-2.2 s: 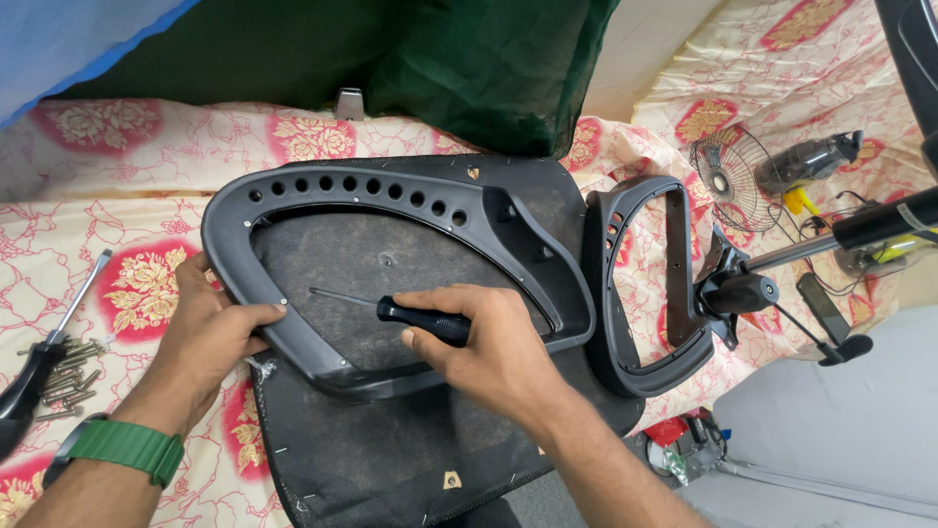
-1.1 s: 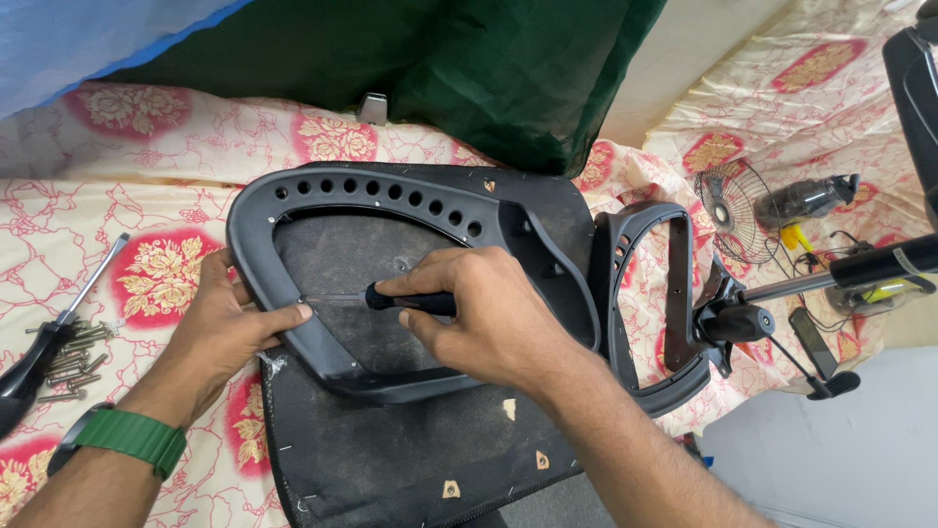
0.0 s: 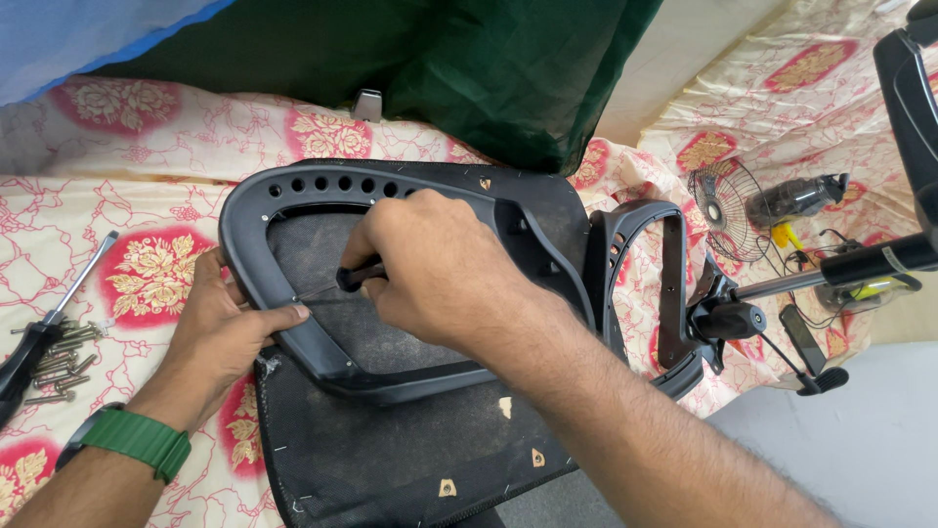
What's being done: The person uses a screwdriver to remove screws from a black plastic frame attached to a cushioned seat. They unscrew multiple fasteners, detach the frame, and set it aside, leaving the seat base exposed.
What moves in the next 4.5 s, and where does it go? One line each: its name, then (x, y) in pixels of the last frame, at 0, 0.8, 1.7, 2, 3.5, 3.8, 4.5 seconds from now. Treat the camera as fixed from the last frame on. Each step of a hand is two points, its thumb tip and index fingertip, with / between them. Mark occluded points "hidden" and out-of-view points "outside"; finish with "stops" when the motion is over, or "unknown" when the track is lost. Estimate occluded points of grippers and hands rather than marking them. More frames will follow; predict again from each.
black plastic armrest frame: (381, 191) (403, 199) (404, 187) (400, 194) (407, 201) stops
left hand: (301, 312)/(248, 251) (303, 311)/(291, 277) (299, 306)/(288, 284) (297, 307)/(286, 284) (298, 309)/(289, 283) (299, 304)/(293, 279) (300, 304)/(283, 274)
right hand: (381, 280)/(355, 268) (388, 310)/(379, 264) (369, 292)/(360, 273) (335, 314)/(367, 266) (331, 283)/(377, 265) (347, 300)/(343, 282) (387, 310)/(371, 280)

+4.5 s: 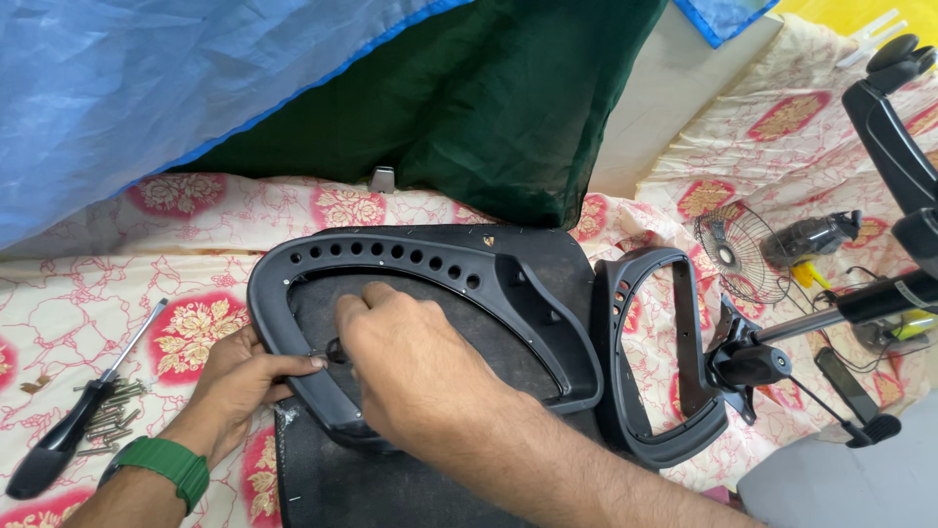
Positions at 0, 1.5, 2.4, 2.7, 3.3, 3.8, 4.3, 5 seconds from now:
left hand: (315, 364)/(302, 337) (290, 342)/(295, 357) (284, 311)/(276, 345) (263, 304)/(276, 355) stops
right hand: (380, 365)/(366, 338) (369, 377)/(361, 312) (367, 386)/(361, 357) (349, 412)/(341, 399) (360, 406)/(348, 391) (362, 415)/(357, 407) (352, 392)/(355, 377) (352, 392)/(365, 372)

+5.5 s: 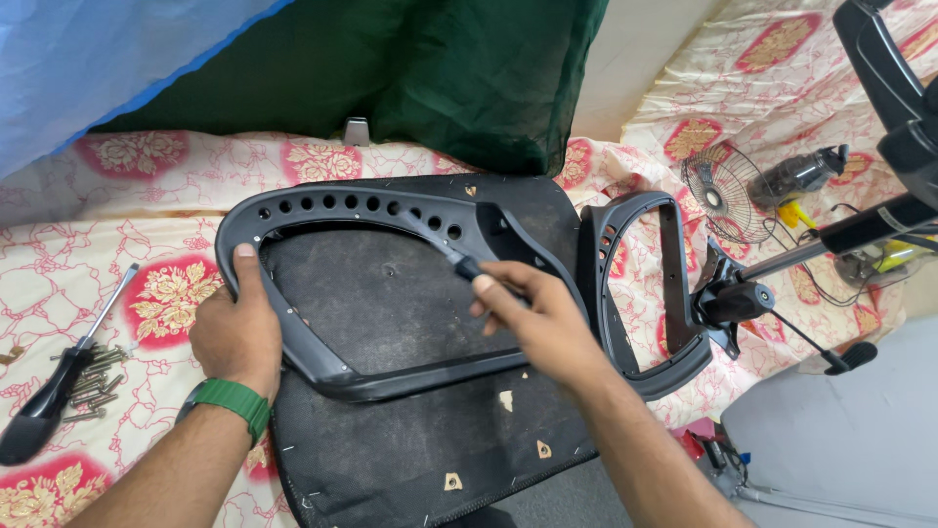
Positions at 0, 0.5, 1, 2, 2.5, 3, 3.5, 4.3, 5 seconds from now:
black-handled Phillips screwdriver: (467, 268) (614, 348) (585, 355) (477, 299) (429, 333) (423, 332) (470, 327) (617, 273) (625, 256)
black plastic armrest frame: (388, 216) (428, 224) (420, 222) (202, 247) outside (12, 283) (17, 282) (58, 468) (58, 468)
black plastic armrest frame: (598, 273) (598, 273) (598, 273) (598, 273) (598, 273) (598, 273) (598, 273) (572, 297) (576, 295)
left hand: (246, 245)/(260, 302) (288, 273)/(283, 285) (296, 308)/(282, 286) outside/(80, 389) (15, 507)/outside outside/(17, 485) outside/(26, 504) (299, 409)/(299, 439) (482, 409)/(471, 431)
right hand: (474, 282)/(464, 272) (583, 329)/(585, 342) (550, 339)/(565, 346) (439, 302)/(461, 271) (397, 342)/(403, 320) (395, 337)/(394, 323) (449, 324)/(444, 322) (587, 260)/(595, 280) (599, 216)/(605, 237)

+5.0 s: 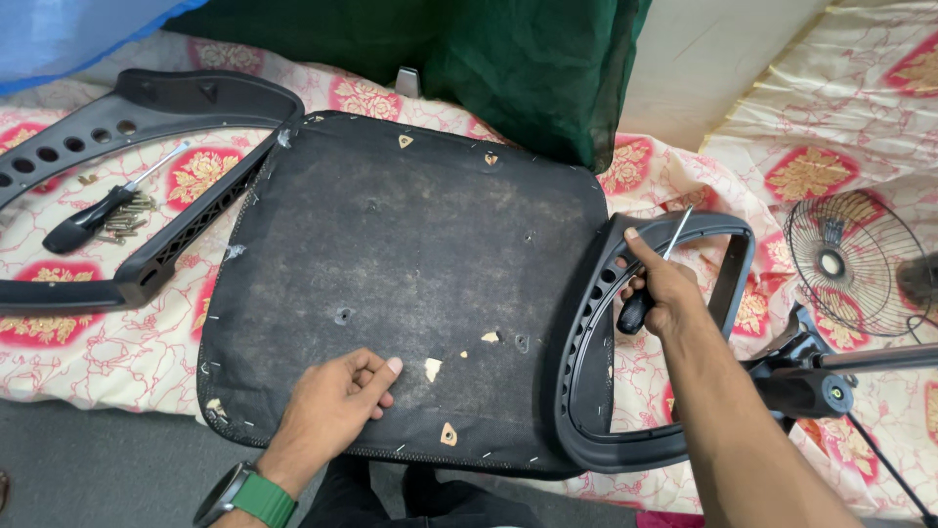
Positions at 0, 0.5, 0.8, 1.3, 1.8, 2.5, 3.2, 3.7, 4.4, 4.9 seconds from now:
black-handled Phillips screwdriver: (649, 287) (568, 331) (427, 394) outside outside (486, 469) (487, 466) (502, 465) (504, 446) (500, 436)
black plastic armrest frame: (583, 315) (507, 373) (397, 359) (303, 435) (323, 496) (327, 458) (346, 447) (355, 451) (353, 444) (355, 439)
left hand: (399, 366)/(390, 388) (410, 287)/(415, 284) (382, 291)/(370, 240) (239, 335)/(283, 368) (72, 476)/(151, 416) (153, 406)/(189, 387) (263, 361)/(259, 395) (261, 373)/(261, 406) (276, 478)/(228, 400) (273, 479)/(233, 412)
right hand: (628, 234)/(631, 260) (508, 332)/(534, 326) (369, 431)/(404, 392) outside/(344, 517) outside (458, 512)/(467, 433) (453, 500)/(468, 422) (468, 498)/(480, 422) (470, 479)/(480, 409) (469, 476)/(481, 395)

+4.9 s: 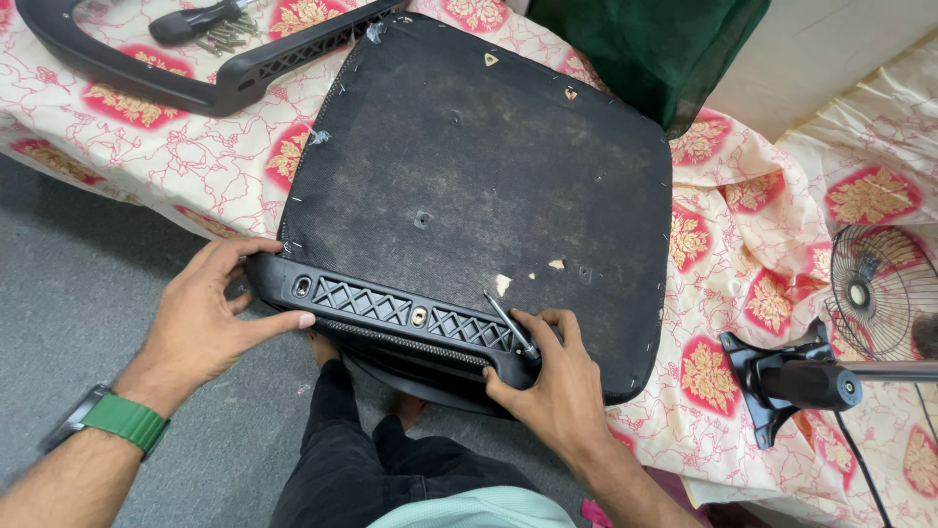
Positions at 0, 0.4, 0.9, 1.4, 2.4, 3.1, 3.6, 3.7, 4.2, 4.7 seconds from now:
black-handled Phillips screwdriver: (528, 349) (524, 341) (526, 341) (530, 341) (546, 356) stops
left hand: (303, 322)/(277, 248) (295, 316)/(270, 250) (302, 320)/(274, 253) (302, 318)/(275, 251) (328, 326)/(323, 256) (328, 332)/(322, 262) stops
right hand: (489, 376)/(518, 309) (485, 376)/(518, 311) (485, 375)/(520, 312) (487, 376)/(520, 315) (506, 407)/(516, 312) stops

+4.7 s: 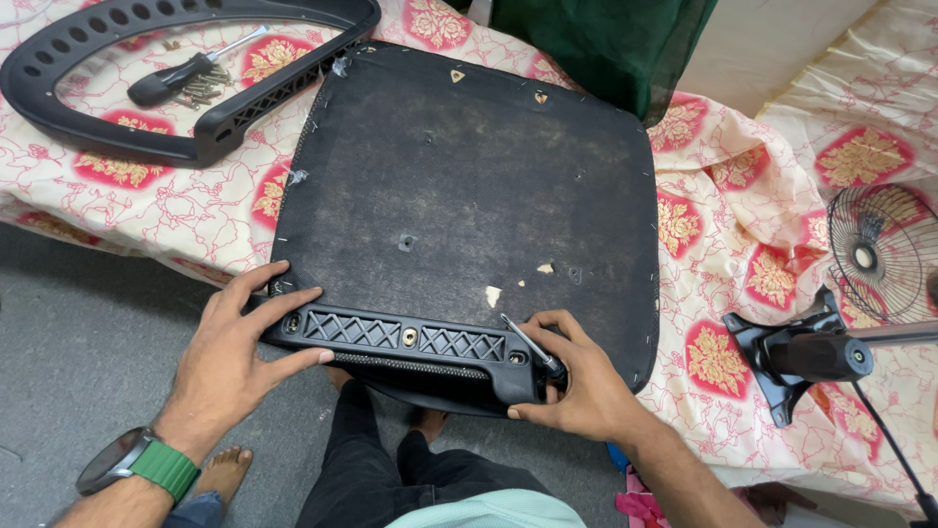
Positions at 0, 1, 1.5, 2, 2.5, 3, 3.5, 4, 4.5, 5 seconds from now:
black-handled Phillips screwdriver: (551, 364) (553, 368) (551, 370) (552, 369) (556, 358) (558, 339) (533, 291) (414, 251) (391, 250) (403, 264)
black plastic armrest frame: (399, 337) (398, 336) (399, 338) (399, 339) (399, 337) (400, 336) (370, 340) stops
left hand: (333, 361)/(318, 295) (325, 363)/(316, 296) (328, 362)/(318, 296) (332, 361)/(317, 294) (331, 364)/(316, 294) (337, 365)/(298, 267) (236, 272)/(225, 236) (125, 109)/(128, 101) (197, 126)/(202, 118) (201, 113)/(213, 108)
right hand: (516, 418)/(513, 328) (511, 418)/(511, 330) (513, 420)/(514, 334) (509, 415)/(512, 331) (509, 386)/(516, 326) (520, 350)/(526, 316) (495, 293)/(502, 269) (372, 237)/(395, 224) (351, 227)/(379, 223) (368, 237)/(396, 233)

